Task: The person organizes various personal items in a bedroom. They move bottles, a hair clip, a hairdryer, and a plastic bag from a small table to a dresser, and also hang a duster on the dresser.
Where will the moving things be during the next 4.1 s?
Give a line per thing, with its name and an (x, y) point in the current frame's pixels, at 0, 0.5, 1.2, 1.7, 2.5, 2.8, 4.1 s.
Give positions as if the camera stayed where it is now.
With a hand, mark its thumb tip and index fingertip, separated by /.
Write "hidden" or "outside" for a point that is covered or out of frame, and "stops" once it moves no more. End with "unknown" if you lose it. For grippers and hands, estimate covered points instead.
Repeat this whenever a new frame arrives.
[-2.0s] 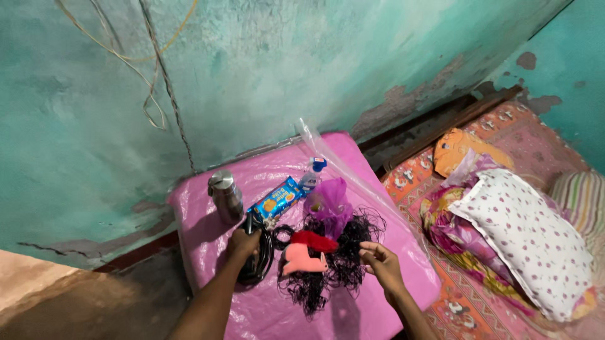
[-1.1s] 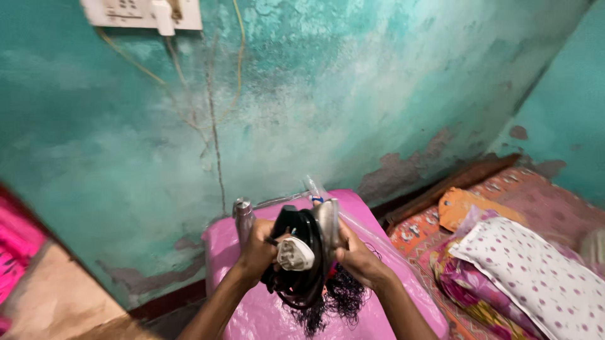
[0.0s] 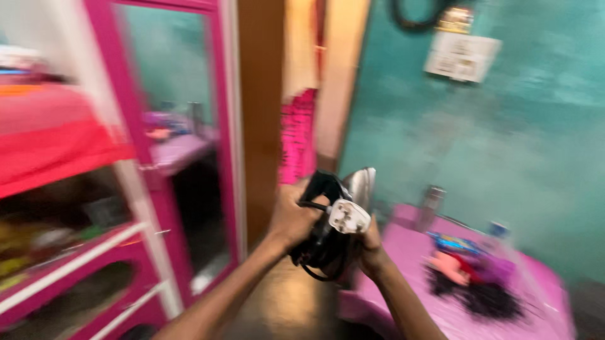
black and silver clothes iron: (335, 222) (148, 240) outside outside outside outside outside
left hand: (326, 195)/(328, 196) (99, 227)/(90, 254) outside outside outside outside outside
right hand: (354, 220)/(342, 208) (152, 241)/(146, 212) outside outside outside outside outside

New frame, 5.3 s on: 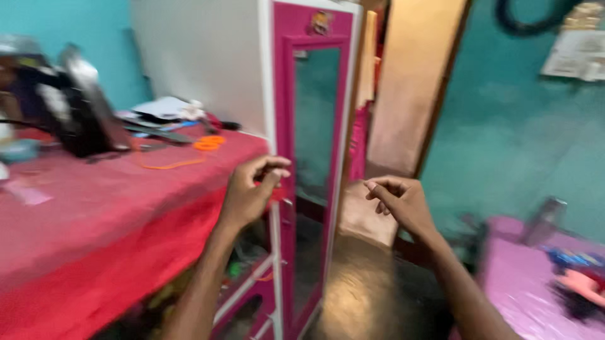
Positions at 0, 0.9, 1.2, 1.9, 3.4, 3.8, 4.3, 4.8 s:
pink plush toy with red mane: (584, 286) (584, 286) (584, 286) (559, 265) outside outside outside hidden
left hand: (277, 170)/(288, 163) (474, 280)/(477, 282) (491, 250)/(494, 253) (536, 272)/(533, 266) outside outside unknown
right hand: (371, 184)/(365, 185) outside outside outside/(604, 312) outside outside unknown

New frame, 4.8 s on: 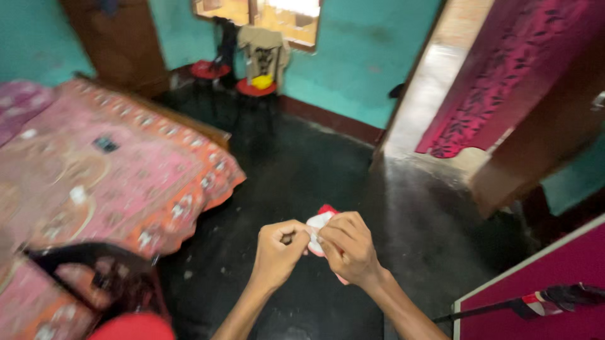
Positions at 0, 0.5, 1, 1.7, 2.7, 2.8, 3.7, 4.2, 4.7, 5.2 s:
pink plush toy with red mane: (324, 231) (384, 169) (470, 200) (488, 240) outside outside outside outside outside outside
left hand: (307, 232)/(318, 235) (368, 142)/(368, 152) (480, 176)/(485, 185) (566, 248)/(553, 256) outside outside outside outside outside outside
right hand: (319, 237)/(322, 235) (377, 167)/(380, 159) (495, 203)/(502, 204) (534, 251)/(536, 252) outside outside outside outside outside outside

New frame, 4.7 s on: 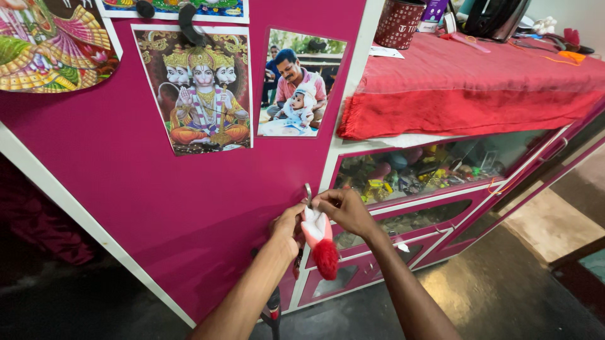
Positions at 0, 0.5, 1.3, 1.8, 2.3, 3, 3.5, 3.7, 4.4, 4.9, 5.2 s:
pink plush toy with red mane: (320, 242) (322, 242) (323, 238) (330, 197) (335, 229) (313, 240) stops
left hand: (304, 201)/(307, 208) (300, 202)/(301, 201) (294, 205)/(299, 209) (285, 211)/(283, 200) (297, 231)/(290, 200) (280, 253)/(274, 227) (362, 301)/(366, 291) outside outside (270, 289)/(282, 268) (273, 279)/(283, 267)
right hand: (316, 204)/(314, 204) (319, 203)/(315, 201) (351, 215)/(320, 225) (325, 219)/(329, 221) (320, 266)/(332, 254) (311, 251)/(310, 232) outside/(429, 323) outside outside outside outside

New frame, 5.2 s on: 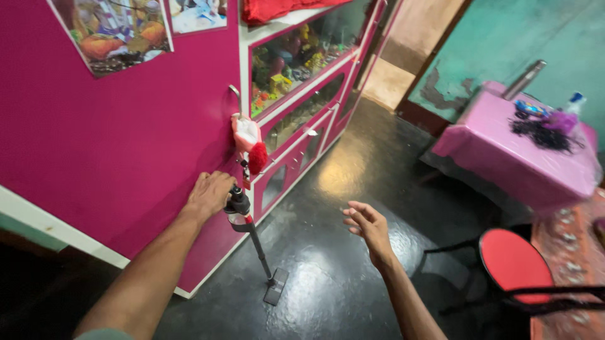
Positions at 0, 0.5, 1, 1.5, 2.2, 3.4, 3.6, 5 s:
black stick vacuum cleaner: (239, 213) (364, 231) (547, 214) outside outside outside outside outside
left hand: (229, 196)/(233, 183) (394, 218)/(400, 215) (491, 218)/(497, 191) (555, 200)/(554, 192) outside outside outside outside
right hand: (352, 211)/(349, 204) (394, 223)/(398, 215) outside/(604, 205) outside outside outside outside outside

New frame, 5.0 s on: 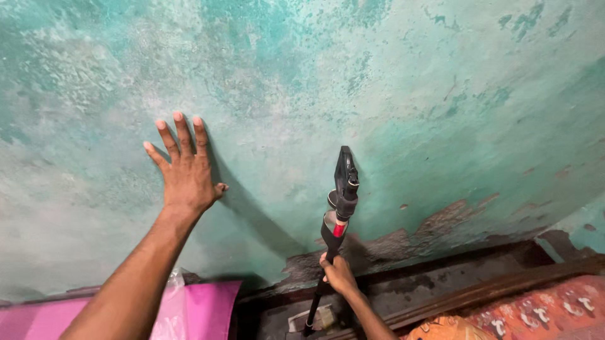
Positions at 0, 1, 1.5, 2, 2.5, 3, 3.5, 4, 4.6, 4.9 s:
black stick vacuum cleaner: (335, 227) (311, 213) (318, 209) (313, 269) (317, 261) (308, 240) stops
purple plastic bag: outside outside outside outside outside outside outside outside outside (181, 339)
left hand: (224, 189)/(196, 119) (263, 252)/(243, 222) (222, 287)/(208, 256) (227, 299)/(219, 269) (228, 308)/(222, 279) (199, 328)/(202, 305) outside outside outside outside
right hand: (323, 259)/(324, 260) (297, 239)/(309, 229) (307, 243)/(306, 237) (305, 286)/(304, 288) (312, 277)/(315, 276) (342, 260)/(332, 267) outside outside outside outside

